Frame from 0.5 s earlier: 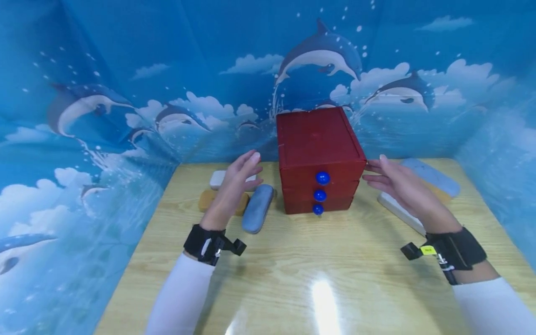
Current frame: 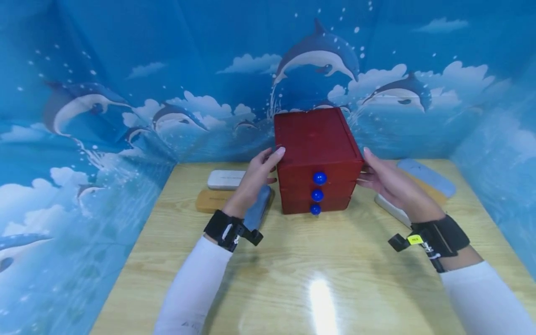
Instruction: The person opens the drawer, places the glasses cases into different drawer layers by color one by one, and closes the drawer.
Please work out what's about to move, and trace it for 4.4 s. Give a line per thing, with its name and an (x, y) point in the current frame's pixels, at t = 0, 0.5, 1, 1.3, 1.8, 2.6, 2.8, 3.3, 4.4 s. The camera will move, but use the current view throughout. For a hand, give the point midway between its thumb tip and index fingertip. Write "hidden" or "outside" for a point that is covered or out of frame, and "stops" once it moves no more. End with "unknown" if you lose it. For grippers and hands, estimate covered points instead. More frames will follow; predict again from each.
left hand: (275, 149) (286, 151) (287, 151) (286, 151) (285, 150) (285, 150) (285, 150) (281, 148) (286, 208)
right hand: (356, 154) (351, 153) (348, 152) (346, 153) (345, 155) (343, 155) (343, 154) (337, 151) (337, 153)

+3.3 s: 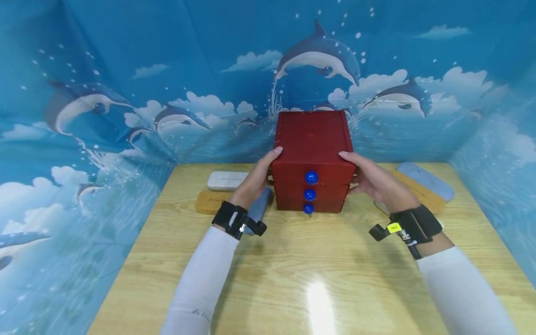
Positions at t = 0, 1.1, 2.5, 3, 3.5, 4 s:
red drawer with blue knob: (309, 206) (309, 206) (311, 210) (310, 215) (310, 218) (310, 223)
left hand: (282, 150) (286, 210) (311, 220) (311, 228) (309, 237) (308, 247)

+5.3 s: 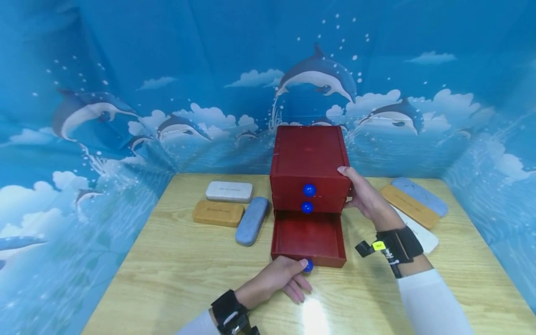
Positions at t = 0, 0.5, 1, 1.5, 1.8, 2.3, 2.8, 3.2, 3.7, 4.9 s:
left hand: (308, 271) (308, 273) (308, 276) (308, 277) (308, 280) (293, 290) (263, 235) (257, 216) (264, 208) (265, 209)

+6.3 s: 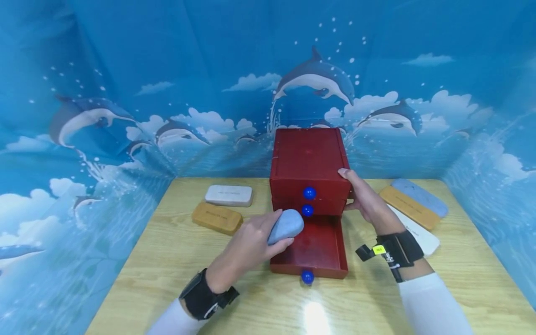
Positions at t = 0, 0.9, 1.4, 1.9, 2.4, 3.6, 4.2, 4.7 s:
blue glasses case: (281, 230) (312, 230) (316, 236) (312, 231) (308, 228) stops
left hand: (286, 226) (320, 230) (326, 237) (327, 232) (320, 234) (318, 230) (325, 248) (304, 222)

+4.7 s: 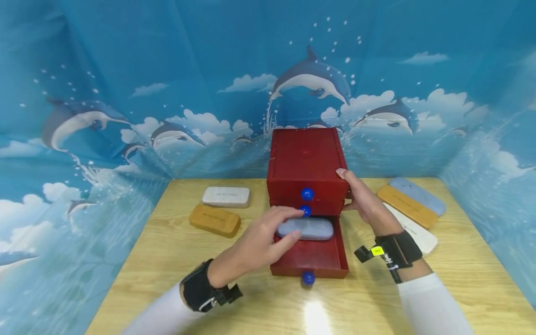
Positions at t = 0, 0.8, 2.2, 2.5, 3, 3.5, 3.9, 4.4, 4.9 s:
left hand: (301, 223) (271, 155) (282, 162) stops
right hand: (335, 172) (334, 172) (344, 172) (376, 175) (414, 188) (422, 193) (410, 190) (414, 196) (423, 198)

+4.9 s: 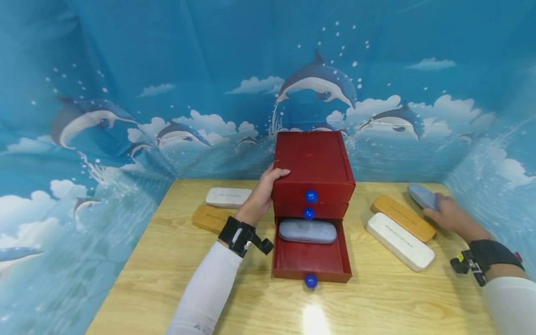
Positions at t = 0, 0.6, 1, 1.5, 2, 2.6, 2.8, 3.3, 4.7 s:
blue glasses case: (428, 201) (413, 204) (388, 224) (337, 240) (325, 241) (315, 248) (312, 249) (310, 255) (308, 259)
right hand: (427, 202) (413, 202) (385, 222) (335, 239) (321, 241) (308, 246) (305, 249) (304, 258) (304, 258)

